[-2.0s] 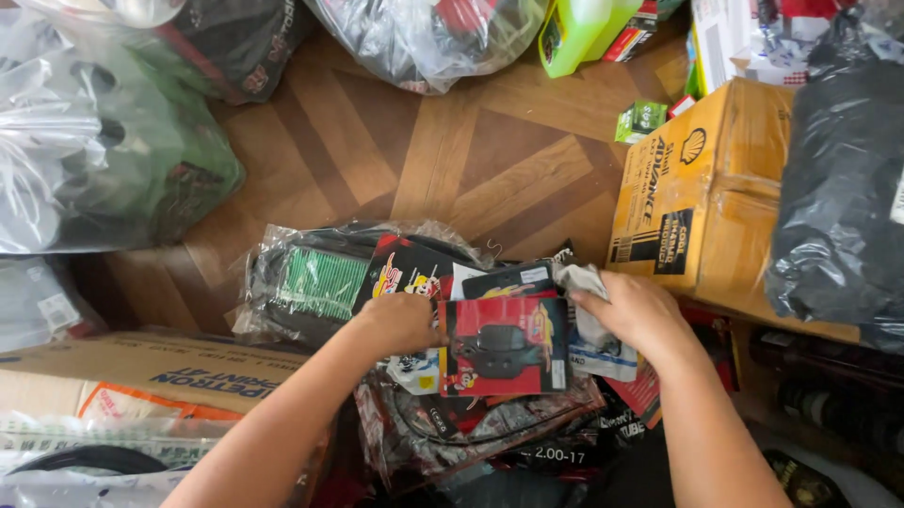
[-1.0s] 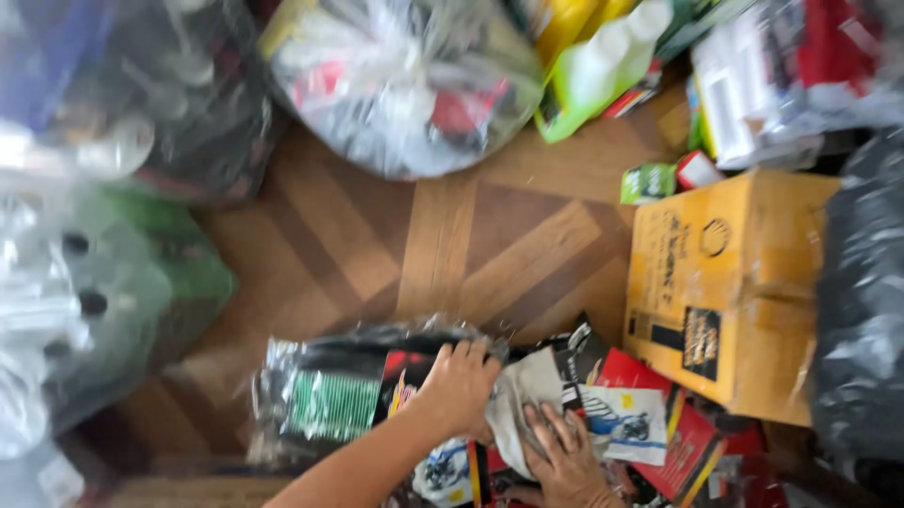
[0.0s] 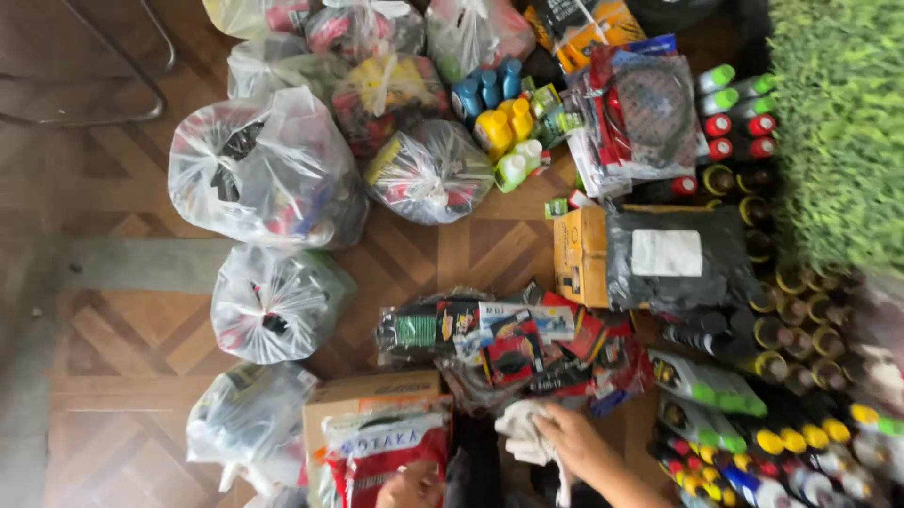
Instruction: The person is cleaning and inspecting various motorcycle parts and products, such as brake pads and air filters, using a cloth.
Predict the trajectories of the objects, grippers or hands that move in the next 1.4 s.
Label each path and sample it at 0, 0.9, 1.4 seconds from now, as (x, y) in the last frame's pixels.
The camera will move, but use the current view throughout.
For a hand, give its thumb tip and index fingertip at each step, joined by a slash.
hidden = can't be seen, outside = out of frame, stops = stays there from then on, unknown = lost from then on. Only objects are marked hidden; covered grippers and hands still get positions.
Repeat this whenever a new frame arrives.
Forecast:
off-white cleaning cloth: (530, 435) outside (682, 481)
left hand: (439, 481)/(434, 458) outside (371, 476)/(363, 472)
right hand: (537, 417)/(532, 409) outside (680, 443)/(679, 441)

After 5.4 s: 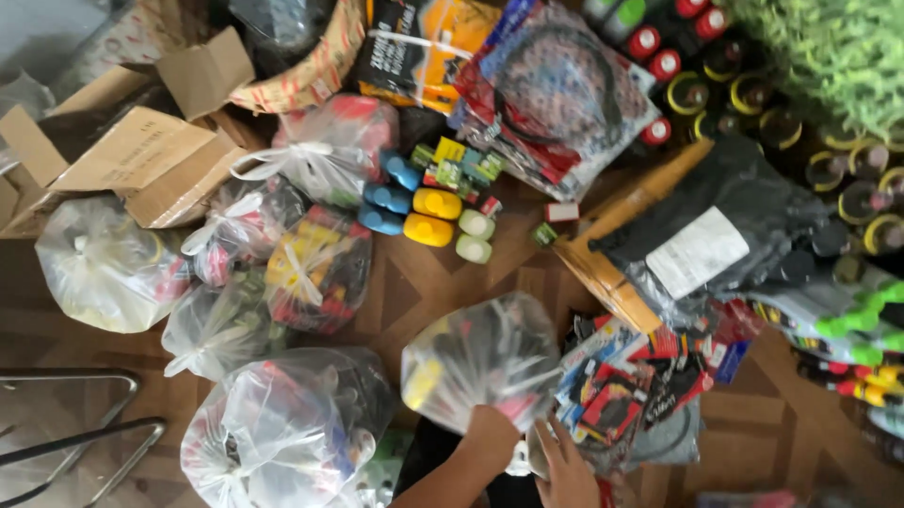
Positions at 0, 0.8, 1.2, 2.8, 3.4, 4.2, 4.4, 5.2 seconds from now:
off-white cleaning cloth: (525, 454) hidden hidden hidden (493, 380) (494, 266) (486, 264) (489, 230)
clear tied bag of assorted parts: (480, 363) (599, 412) (609, 432) (538, 453) hidden hidden hidden hidden
left hand: (500, 451)/(501, 448) (589, 491)/(588, 489) (584, 500)/(581, 499) (426, 412)/(423, 401) (503, 394)/(502, 363) (491, 282)/(500, 269) (481, 286)/(495, 274) (491, 243)/(497, 234)

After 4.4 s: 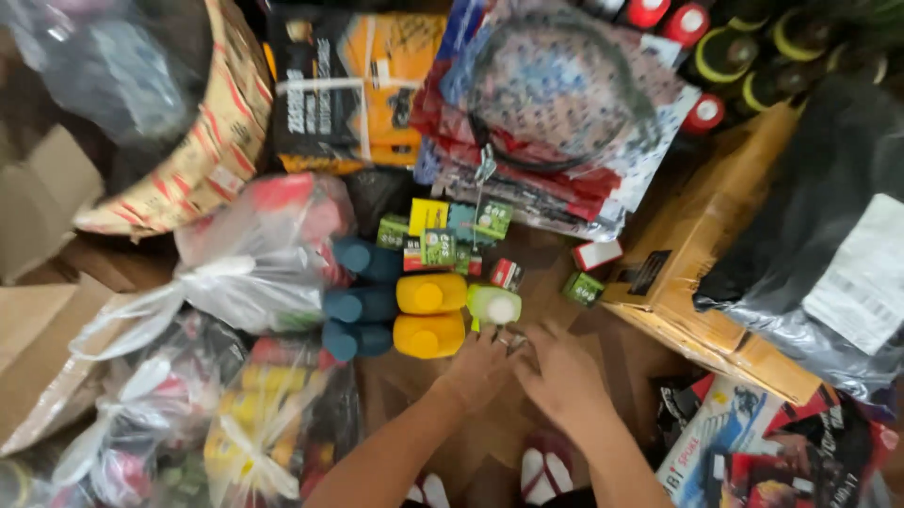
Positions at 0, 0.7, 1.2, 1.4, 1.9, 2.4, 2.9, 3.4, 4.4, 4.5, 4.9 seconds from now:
off-white cleaning cloth: (508, 339) (505, 286) (457, 329) (448, 278) (502, 299) (473, 300) (439, 303) (497, 309) (529, 297) stops
green coolant bottle: (505, 283) (504, 325) (504, 353) (498, 349) (533, 280) (507, 362) (487, 334) (581, 267) (585, 293) (593, 296) (623, 314)
left hand: (508, 374)/(525, 352) (511, 304)/(517, 290) (494, 322)/(482, 280) (474, 278)/(456, 255) (544, 318)/(501, 250) (476, 324)/(467, 281) (470, 294)/(438, 270) (520, 300)/(514, 281) (546, 300)/(535, 286) stops
right hand: (518, 363)/(518, 327) (524, 298)/(524, 287) (493, 359)/(480, 287) (482, 319)/(478, 273) (544, 250)/(538, 235) (508, 318)/(479, 305) (481, 358)/(480, 289) (582, 289)/(582, 238) (586, 305)/(609, 269) (593, 309)/(612, 271) (638, 338)/(639, 304)

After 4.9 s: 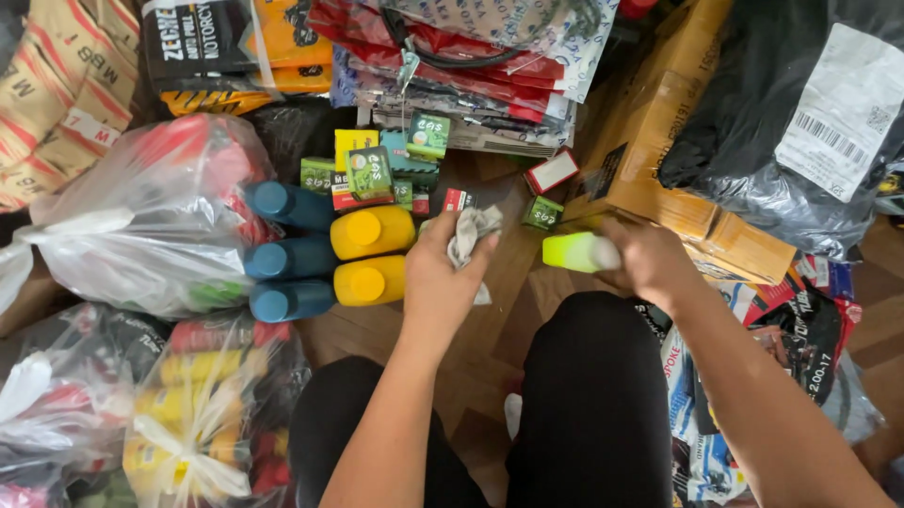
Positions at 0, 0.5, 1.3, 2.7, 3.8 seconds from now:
off-white cleaning cloth: (473, 234) (460, 227) (405, 239) (344, 259) (360, 319)
green coolant bottle: (579, 253) (615, 254) stops
green coolant bottle: hidden hidden (429, 236) (373, 248) (454, 332)
left hand: (490, 237)/(473, 218) (478, 230)/(462, 213) (373, 211)/(379, 202) (384, 247)/(332, 219) (369, 300)/(339, 249)
right hand: (598, 279)/(596, 239) (634, 276)/(652, 236) (440, 246)/(435, 206) (389, 243)/(399, 215) (437, 279)/(399, 298)

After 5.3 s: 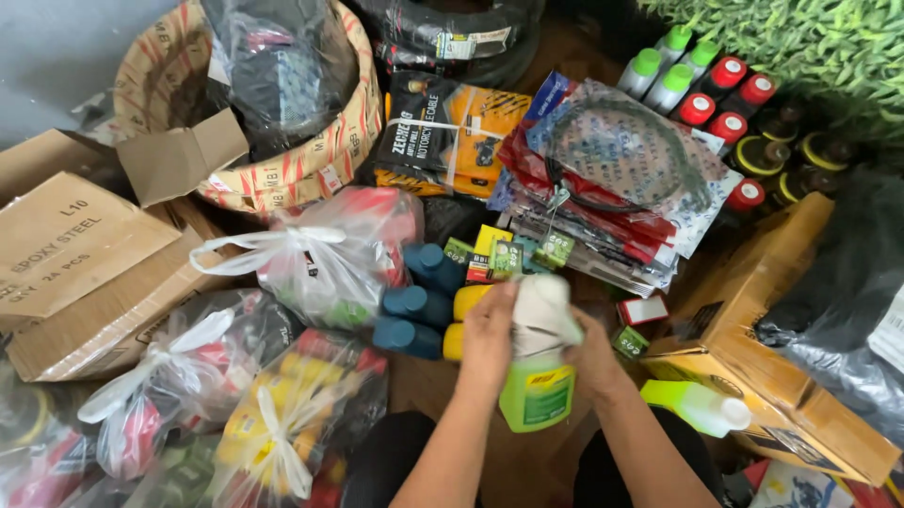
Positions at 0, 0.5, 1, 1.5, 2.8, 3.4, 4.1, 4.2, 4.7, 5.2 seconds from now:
off-white cleaning cloth: (541, 317) (556, 342) (494, 312) (490, 329) (525, 334) (502, 337) (554, 339) (555, 340) (544, 344) (545, 343)
green coolant bottle: (538, 370) (630, 306) (587, 300) (581, 307) (704, 440) (696, 430) stops
small green box: (630, 341) (630, 341) (630, 341) (630, 341) (630, 341) (638, 353) (580, 361) (578, 361) (563, 366) (565, 361)
left hand: (513, 291)/(523, 289) (544, 317)/(544, 311) (477, 289)/(492, 283) (479, 296)/(494, 286) (520, 311)/(521, 308) (467, 311)/(499, 305) (538, 338)/(536, 311) (564, 356)/(548, 315) (549, 349)/(542, 319) (548, 344)/(540, 320)
right hand: (556, 347)/(546, 307) (678, 287)/(649, 263) (606, 300)/(602, 264) (648, 289)/(620, 266) (707, 474)/(713, 445) (653, 373)/(655, 358) (574, 390)/(580, 328) (547, 379)/(555, 331) (557, 387)/(567, 334) (560, 392)/(569, 338)

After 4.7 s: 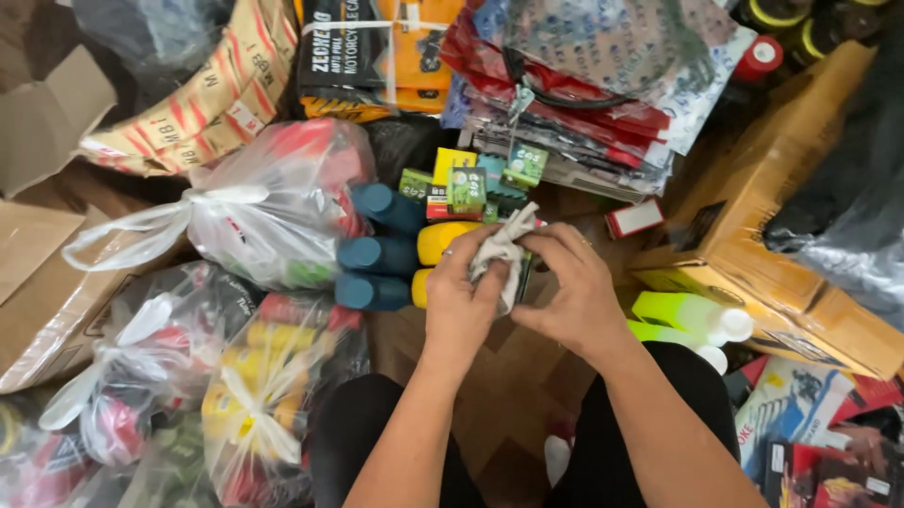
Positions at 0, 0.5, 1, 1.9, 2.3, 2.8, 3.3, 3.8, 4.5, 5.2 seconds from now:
off-white cleaning cloth: (500, 254) (501, 252) (499, 251) (496, 273) (494, 267) (499, 275) (484, 276) (482, 273) (488, 288) (518, 268)
small green box: (523, 277) (524, 272) (526, 227) (518, 236) (517, 236) (527, 251) (513, 245) (516, 260) (508, 280) hidden
left hand: (506, 260)/(496, 225) (505, 254)/(494, 226) (487, 255)/(470, 207) (505, 250)/(501, 232) (486, 238)/(484, 229) (462, 233)/(484, 234) (483, 250)/(479, 231) (493, 247)/(481, 226) (490, 248)/(484, 232) (528, 286)/(513, 229)
right hand: (516, 301)/(527, 240) (520, 305)/(529, 244) (528, 244)/(534, 203) (537, 263)/(530, 224) (530, 263)/(525, 217) (551, 289)/(535, 226) (533, 276)/(524, 217) (521, 288)/(511, 232) (516, 311)/(501, 223) (611, 298)/(610, 279)

